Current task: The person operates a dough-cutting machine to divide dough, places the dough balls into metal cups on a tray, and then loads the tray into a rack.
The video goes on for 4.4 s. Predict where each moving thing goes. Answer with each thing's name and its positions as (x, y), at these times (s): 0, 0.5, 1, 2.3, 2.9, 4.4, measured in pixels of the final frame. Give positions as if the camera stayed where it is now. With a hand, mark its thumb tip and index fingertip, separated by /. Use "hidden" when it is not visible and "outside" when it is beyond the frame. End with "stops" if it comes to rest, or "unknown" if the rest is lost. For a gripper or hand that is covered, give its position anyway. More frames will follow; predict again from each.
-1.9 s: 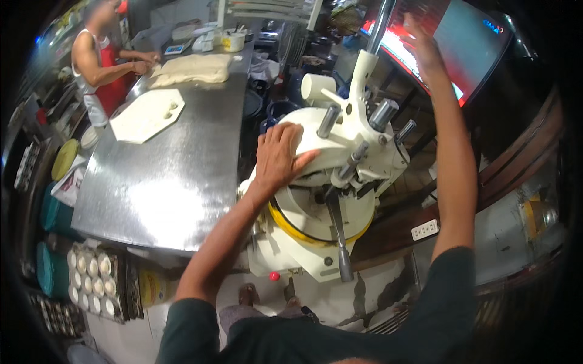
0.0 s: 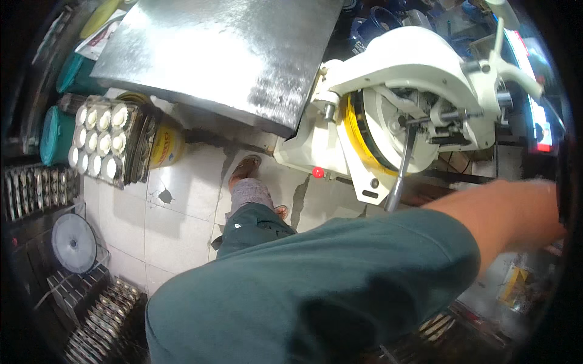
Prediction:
long curved chrome press lever: hidden hidden (546, 234) (453, 240) (429, 218) (447, 233)
short metal lever with grey grip: (402, 173) (402, 173) (402, 173) (398, 153) (401, 165) (401, 165)
lever with red ball knob: (318, 173) (318, 173) (318, 173) (318, 173) (318, 173) (262, 161)

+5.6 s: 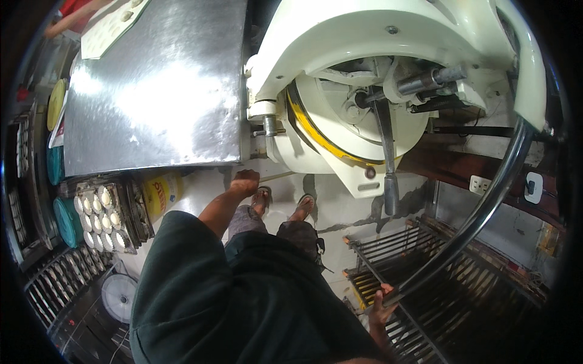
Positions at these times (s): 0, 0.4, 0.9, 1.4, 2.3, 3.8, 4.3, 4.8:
long curved chrome press lever: (478, 223) (483, 216) (485, 213) (488, 214) (492, 216) (446, 195) (473, 249) hidden
lever with red ball knob: (250, 181) (251, 181) (251, 180) (251, 180) (250, 180) (300, 174) (296, 187) (296, 187)
left hand: (253, 185)/(253, 181) (254, 185)/(253, 181) (255, 184)/(254, 180) (254, 185)/(253, 180) (253, 183)/(252, 179) (315, 178)/(304, 170) (258, 142)/(256, 138) (248, 134)/(242, 137)
right hand: (378, 292)/(383, 287) (379, 292)/(384, 287) (382, 291)/(386, 286) (382, 291)/(386, 287) (381, 291)/(384, 288) (378, 284)/(384, 280) (389, 345)/(397, 342) (493, 323)/(502, 317)

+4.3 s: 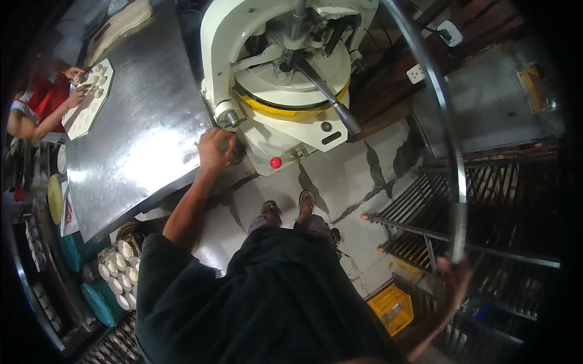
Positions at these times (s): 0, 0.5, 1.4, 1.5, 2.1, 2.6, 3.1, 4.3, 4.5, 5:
white octagonal dough plate: (312, 126) (312, 126) (312, 126) (312, 126) (317, 126) (322, 166) (296, 198) (130, 167) (115, 171) (108, 171)
left hand: (231, 137)/(228, 135) (222, 135)/(218, 140) (219, 133)/(216, 139) (225, 133)/(221, 138) (232, 142)/(229, 147) (252, 160)/(267, 158) (232, 246)/(246, 227) (114, 232)/(114, 233) (97, 229)/(100, 230) (101, 165)/(97, 157)
right hand: (437, 259)/(445, 254) (507, 144)/(513, 138) (423, 0)/outside (437, 4)/outside (354, 132)/(346, 135) (392, 199)/(386, 204) (389, 198)/(380, 200) (165, 131)/(175, 124) (147, 148)/(150, 146) (109, 148)/(114, 140)

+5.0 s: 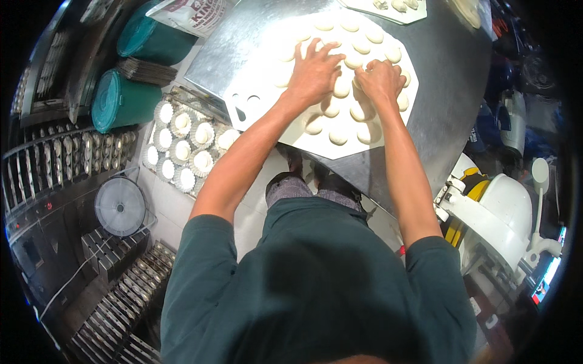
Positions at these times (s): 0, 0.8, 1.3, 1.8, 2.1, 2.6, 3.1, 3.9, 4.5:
round dough ball: (363, 100) (363, 100) (363, 100) (358, 89) (397, 73) (381, 62) (382, 44) (196, 167) (186, 174)
round dough ball: (353, 55) (353, 55) (353, 55) (325, 61) (334, 43) (351, 33) (223, 140) (197, 188) (172, 161)
round dough ball: hidden hidden (353, 63) (353, 63) (324, 77) (271, 107) (221, 142) (180, 137) (159, 135)
left hand: (337, 72)/(341, 57) (328, 78)/(335, 64) (299, 89)/(301, 78) (356, 68)/(348, 53) (358, 39)/(349, 36) (362, 47)/(356, 41) (225, 144)/(213, 138) (191, 196)/(184, 191) (169, 162)/(164, 157)
right hand: (361, 72)/(370, 71) (466, 45)/(468, 44) (413, 51)/(409, 44) (366, 91)/(368, 82) (393, 68)/(391, 61) (382, 63)/(385, 59) (382, 45)/(386, 37) (190, 171)/(187, 165) (161, 137)/(155, 131)

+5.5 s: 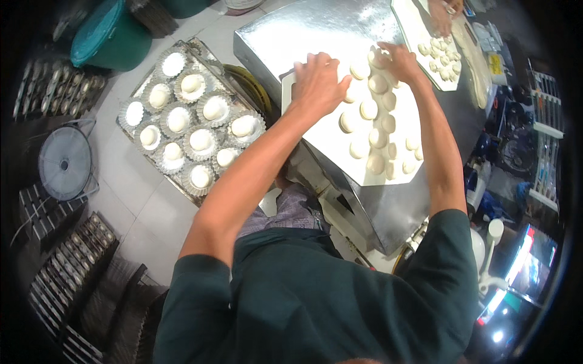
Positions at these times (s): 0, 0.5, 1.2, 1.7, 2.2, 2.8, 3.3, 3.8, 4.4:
round dough ball: (321, 71) (349, 57) (124, 114) (121, 124) (121, 124) hidden hidden hidden hidden
round dough ball: (378, 59) (377, 38) (181, 61) (177, 62) (173, 63) hidden hidden hidden hidden
left hand: (347, 80)/(335, 71) (360, 71)/(351, 55) (139, 115)/(132, 107) (144, 113)/(130, 103) (142, 145)/(132, 144) (243, 187)/(230, 172) (237, 176)/(227, 172) (259, 144)/(232, 121) (261, 143)/(234, 119)
right hand: (381, 56)/(379, 43) (377, 38)/(382, 35) (180, 59)/(174, 49) (158, 77)/(157, 74) (186, 63)/(195, 45) (265, 119)/(274, 105) (274, 115)/(277, 109) (252, 127)/(256, 113) (251, 124)/(260, 117)

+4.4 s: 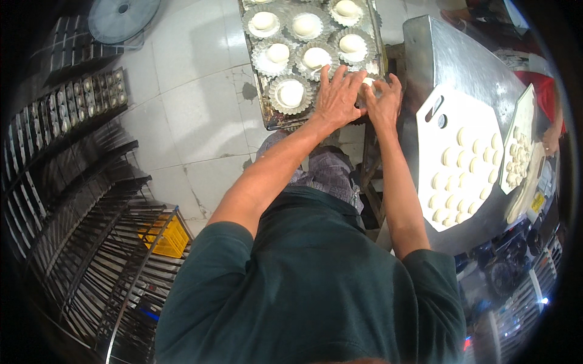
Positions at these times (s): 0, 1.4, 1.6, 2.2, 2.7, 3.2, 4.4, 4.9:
baking tray of fluted metal cups: (312, 44) (312, 44) (314, 44) (318, 47) (306, 34) (284, 32) (256, 30) (273, 17)
round dough ball: (278, 53) (278, 53) (278, 53) (285, 54) (276, 54) (273, 59) (262, 76) (262, 66)
round dough ball: (263, 21) (263, 21) (263, 21) (272, 23) (250, 26) (231, 43) (208, 81) hidden
round dough ball: hidden hidden hidden outside outside (248, 3) hidden hidden
round dough ball: hidden hidden hidden outside (232, 6) (217, 35) hidden hidden
left hand: (366, 109)/(363, 72) (337, 61)/(317, 29) (244, 80)/(244, 79) (273, 82)/(273, 83) (262, 91)/(264, 92) (293, 99)/(286, 99) (323, 119)/(309, 113) (347, 117)/(343, 99)
right hand: (366, 87)/(376, 87) (374, 61)/(387, 53) (382, 77)/(388, 79) (406, 71)/(395, 76) (396, 46)/(385, 47) (373, 10)/(358, 14) outside outside

